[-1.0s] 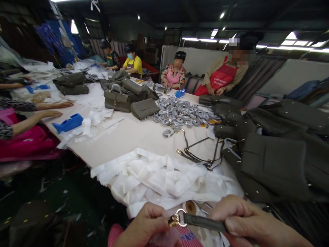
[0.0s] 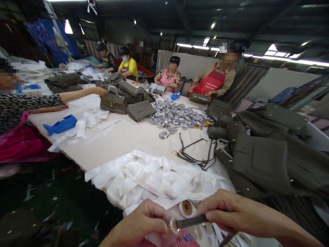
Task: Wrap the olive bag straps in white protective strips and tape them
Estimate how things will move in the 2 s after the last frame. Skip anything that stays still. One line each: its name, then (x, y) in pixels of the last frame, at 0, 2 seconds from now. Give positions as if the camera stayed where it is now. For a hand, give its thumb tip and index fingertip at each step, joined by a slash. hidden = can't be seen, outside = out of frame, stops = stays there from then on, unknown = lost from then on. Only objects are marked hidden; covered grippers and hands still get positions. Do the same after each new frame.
olive bag strap with gold clasps: (198, 221) (130, 221)
white translucent protective sleeve: (167, 235) (114, 243)
left hand: (167, 235)/(177, 236) (118, 241)/(124, 241)
right hand: (204, 219)/(198, 226) (130, 215)/(140, 220)

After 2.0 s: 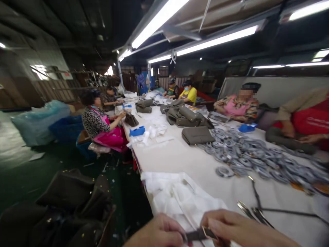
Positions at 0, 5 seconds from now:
olive bag strap with gold clasps: (199, 235) (164, 131)
white translucent protective sleeve: (182, 242) (110, 198)
left hand: (187, 243)/outside (133, 149)/(145, 157)
right hand: (204, 227)/(209, 244) (168, 120)/(176, 124)

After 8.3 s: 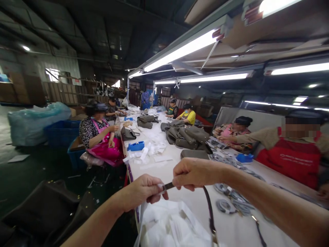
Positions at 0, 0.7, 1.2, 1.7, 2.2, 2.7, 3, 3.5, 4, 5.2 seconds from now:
olive bag strap with gold clasps: (168, 186) (179, 189) (177, 207) (179, 214) (176, 224) (175, 225) (170, 216) (162, 191) (213, 239) outside
white translucent protective sleeve: (141, 225) (153, 223) (169, 226) (176, 224) (173, 230) (174, 228) (169, 218) (160, 193) (213, 240) outside
left hand: (168, 187)/(167, 202) (182, 191)/(177, 206) (185, 191)/(189, 202) (189, 186)/(194, 199) (194, 190)/(193, 204) (193, 182)/(193, 182) (195, 169)/(199, 167) (180, 162)/(182, 172) (220, 238)/outside outside
right hand: (175, 186)/(183, 191) (190, 191)/(192, 192) (191, 182)/(191, 179) (190, 188)/(191, 188) (195, 198)/(180, 193) (193, 209)/(188, 206) (174, 190)/(173, 206) (169, 197)/(173, 203) (216, 241)/(208, 240) outside

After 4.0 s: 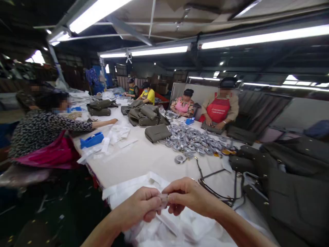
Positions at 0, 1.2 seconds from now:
olive bag strap with gold clasps: (163, 201) (201, 228)
white translucent protective sleeve: (163, 202) (201, 229)
left hand: (167, 198)/(163, 211) (203, 231)/(191, 234)
right hand: (165, 202)/(161, 203) (208, 215)/(203, 222)

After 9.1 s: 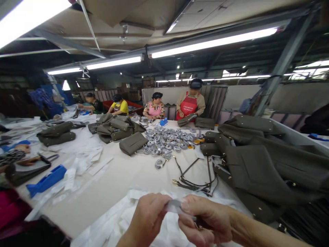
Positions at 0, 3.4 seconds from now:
olive bag strap with gold clasps: (176, 206) (170, 239)
white translucent protective sleeve: (175, 206) (170, 238)
left hand: (168, 205)/(173, 209) outside
right hand: (184, 200)/(190, 223) (200, 242)/outside

